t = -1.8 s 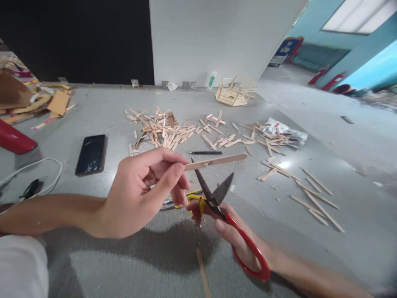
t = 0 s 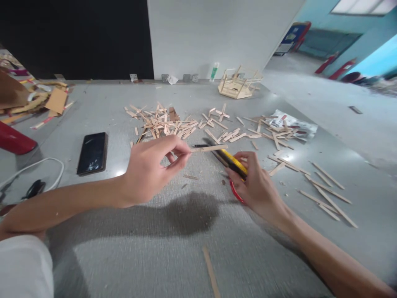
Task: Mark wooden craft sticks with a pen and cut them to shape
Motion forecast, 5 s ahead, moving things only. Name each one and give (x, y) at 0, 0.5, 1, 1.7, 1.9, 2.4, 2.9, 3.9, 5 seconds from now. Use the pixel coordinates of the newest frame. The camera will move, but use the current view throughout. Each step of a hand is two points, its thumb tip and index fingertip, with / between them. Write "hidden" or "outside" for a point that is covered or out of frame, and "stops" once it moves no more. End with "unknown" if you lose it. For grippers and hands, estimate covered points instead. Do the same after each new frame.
yellow utility knife: (230, 160) (238, 171) (198, 185) (190, 186) (191, 186) (207, 178) (216, 176) (234, 178) (219, 173)
notched wooden craft stick: (207, 149) (200, 167) (180, 178) (180, 179) (180, 178) (185, 174) (202, 185) (202, 182) (194, 161)
left hand: (187, 152)/(187, 161) (188, 162)/(189, 167) (176, 169)/(178, 180) (175, 171)/(174, 182) (177, 170)/(171, 182) (180, 167)/(172, 176) (197, 180)/(193, 189) (207, 186)/(206, 185) (195, 169)/(187, 177)
right hand: (227, 169)/(230, 164) (228, 177)/(232, 181) (212, 195)/(201, 181) (209, 197)/(201, 183) (211, 196)/(201, 184) (214, 186)/(214, 181) (204, 186)/(223, 204) (211, 188)/(221, 204) (217, 181)/(211, 175)

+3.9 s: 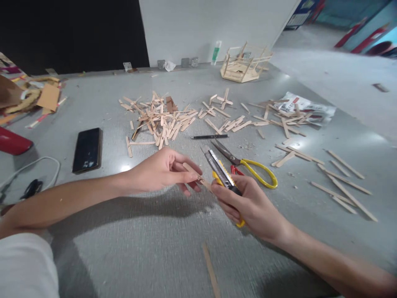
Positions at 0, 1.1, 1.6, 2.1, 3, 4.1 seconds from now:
yellow utility knife: (225, 180) (221, 173) (215, 177) (214, 179) (209, 174) (209, 174)
notched wooden craft stick: (198, 177) (190, 154) (190, 161) (191, 162) (190, 161) (188, 160)
left hand: (203, 182)/(203, 181) (192, 164)/(184, 172) (182, 166)/(176, 177) (182, 163)/(177, 174) stops
right hand: (208, 184)/(220, 200) (216, 175)/(210, 169) (214, 179)/(207, 164) (223, 181)/(208, 170) (220, 182)/(202, 170) (224, 184)/(202, 168)

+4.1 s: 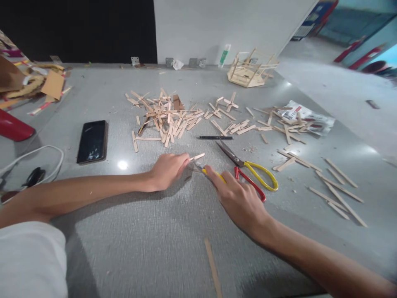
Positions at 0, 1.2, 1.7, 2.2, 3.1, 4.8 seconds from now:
yellow utility knife: (211, 174) (208, 167) (199, 160) (207, 163) (199, 161) (221, 150)
notched wooden craft stick: (194, 158) (181, 148) hidden hidden hidden hidden
left hand: (188, 160)/(183, 170) (168, 150)/(169, 154) (180, 139)/(179, 131) (163, 141)/(162, 133) (163, 141)/(161, 135) (181, 180)/(189, 175)
right hand: (227, 184)/(206, 168) (218, 175)/(209, 163) (208, 158)/(202, 153) unknown

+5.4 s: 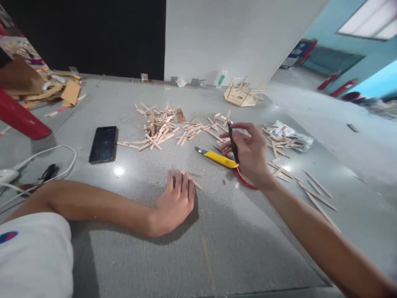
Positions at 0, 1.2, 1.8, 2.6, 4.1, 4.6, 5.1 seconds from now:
black pen: (233, 142) (225, 178) (224, 179) (239, 169) (227, 182) (234, 171) (231, 181)
left hand: (187, 195)/(192, 181) (194, 203)/(198, 192) (195, 204)/(196, 193) (198, 209)/(197, 197) (199, 206)/(197, 191) (197, 206)/(197, 191) (197, 209)/(198, 196)
right hand: (229, 130)/(228, 126) (193, 175)/(207, 189) (193, 176)/(207, 190) (206, 164)/(220, 181) (195, 180)/(211, 192) (202, 171)/(216, 185) (197, 177)/(212, 191)

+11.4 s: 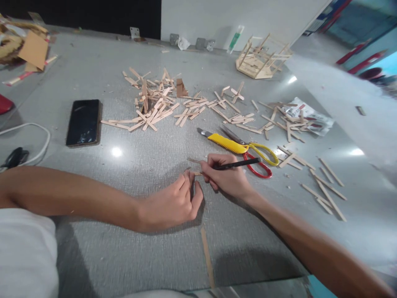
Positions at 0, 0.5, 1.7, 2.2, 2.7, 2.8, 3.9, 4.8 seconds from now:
black pen: (234, 165) (233, 166) (230, 166) (232, 166) (231, 166) (230, 166) (258, 149) (244, 163)
left hand: (192, 195)/(197, 181) (192, 195)/(198, 182) (191, 195)/(198, 181) (191, 194)/(197, 181) (191, 195)/(197, 181) (192, 195)/(198, 181) (189, 197)/(196, 184) (177, 187)/(200, 179)
right hand: (195, 162)/(212, 177) (195, 165)/(213, 178) (197, 165)/(213, 178) (193, 163)/(210, 177) (193, 164)/(213, 178) (192, 164)/(213, 178) (242, 133)/(245, 134) (226, 143)/(221, 145)

